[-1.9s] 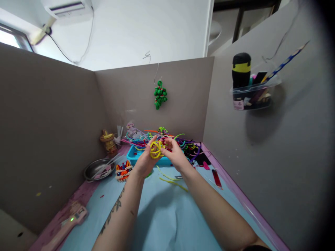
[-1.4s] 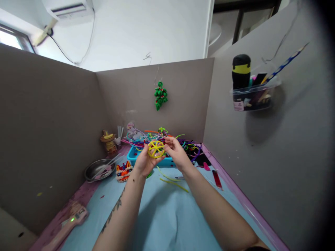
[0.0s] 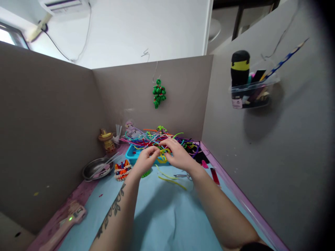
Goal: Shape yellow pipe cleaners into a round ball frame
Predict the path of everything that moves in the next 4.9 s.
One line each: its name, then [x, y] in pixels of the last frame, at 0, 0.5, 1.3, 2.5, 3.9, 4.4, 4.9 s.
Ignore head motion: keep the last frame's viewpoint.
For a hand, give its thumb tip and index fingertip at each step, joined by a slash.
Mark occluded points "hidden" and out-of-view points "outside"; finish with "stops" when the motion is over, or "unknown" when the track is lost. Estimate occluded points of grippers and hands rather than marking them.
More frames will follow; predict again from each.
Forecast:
yellow pipe cleaner ball frame: [163, 155] [161, 155] [159, 154] [160, 164] [159, 145] stops
left hand: [160, 152]/[160, 156] [158, 150]/[158, 155] [156, 149]/[156, 154] [160, 158]/[160, 162] [154, 148]/[153, 144] stops
right hand: [167, 153]/[158, 147] [163, 153]/[156, 148] [163, 148]/[160, 149] [162, 160]/[165, 161] [165, 145]/[166, 142] [163, 145]/[164, 149] [164, 144]/[165, 148]

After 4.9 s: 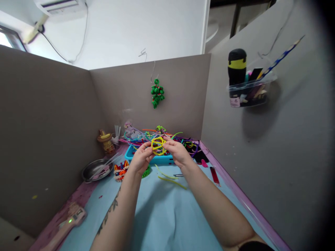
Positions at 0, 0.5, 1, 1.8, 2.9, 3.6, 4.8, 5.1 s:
yellow pipe cleaner ball frame: [159, 146] [158, 146] [157, 149] [141, 193] [142, 193] [143, 191] [144, 185] [145, 175]
left hand: [154, 149]/[152, 143] [153, 149]/[151, 144] [138, 139]/[137, 136] [126, 173]/[128, 173] [136, 199]/[138, 200] [137, 198]/[138, 197] unknown
right hand: [163, 144]/[164, 148] [161, 147]/[160, 149] [161, 148]/[163, 151] [141, 184]/[142, 186] [150, 192]/[148, 193] [154, 194]/[151, 186] [150, 188]/[148, 188] [152, 179]/[149, 179]

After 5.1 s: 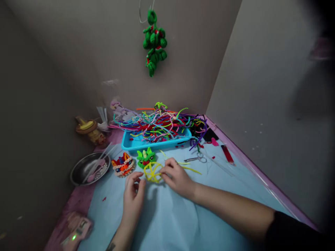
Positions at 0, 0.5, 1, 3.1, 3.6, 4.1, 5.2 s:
yellow pipe cleaner ball frame: [153, 172] [154, 178] [159, 179] [146, 177] [147, 179] [155, 180] [150, 176]
left hand: [144, 181]/[143, 177] [149, 177]/[152, 179] [153, 182]/[157, 186] [139, 173]/[141, 180] [138, 175]/[143, 184] [143, 180]/[151, 187] [144, 174]/[146, 179]
right hand: [163, 176]/[160, 176] [166, 178]/[161, 175] [162, 181]/[166, 182] unknown

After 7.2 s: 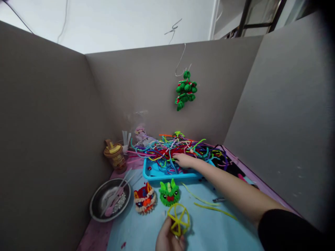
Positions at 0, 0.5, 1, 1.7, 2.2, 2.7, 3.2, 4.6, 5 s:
yellow pipe cleaner ball frame: [179, 220] [173, 210] outside outside outside outside outside outside outside
yellow pipe cleaner: [216, 208] [216, 208] [233, 219] [219, 247] outside outside outside outside outside
left hand: [174, 215]/[175, 216] [169, 213]/[169, 208] outside/[188, 246] outside outside outside outside outside outside
right hand: [176, 162]/[172, 161] [211, 184]/[207, 187] [204, 213]/[203, 212] [211, 250]/[204, 247] outside outside outside outside outside

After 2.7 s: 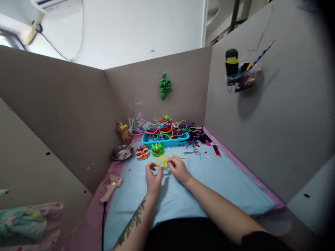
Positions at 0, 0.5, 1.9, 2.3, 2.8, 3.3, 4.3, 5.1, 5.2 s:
left hand: [162, 168]/[153, 163] [160, 167]/[157, 162] [162, 168]/[161, 164] [163, 168]/[160, 164] [162, 168]/[159, 165] [163, 168]/[159, 164] [160, 166]/[157, 164] stops
right hand: [169, 162]/[167, 163] [166, 167]/[163, 168] stops

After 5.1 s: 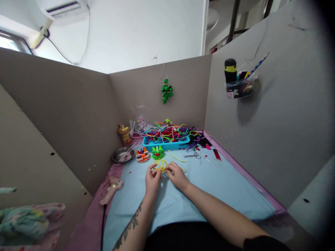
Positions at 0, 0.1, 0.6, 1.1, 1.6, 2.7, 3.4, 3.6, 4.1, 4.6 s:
right hand: [167, 170]/[165, 172] [167, 170]/[165, 172] [167, 169]/[165, 171] [167, 169]/[165, 171] [167, 169]/[165, 172] [167, 170]/[165, 170] [167, 170]/[164, 171] [165, 172]/[163, 173] [165, 172]/[162, 171] [171, 166]/[168, 165]

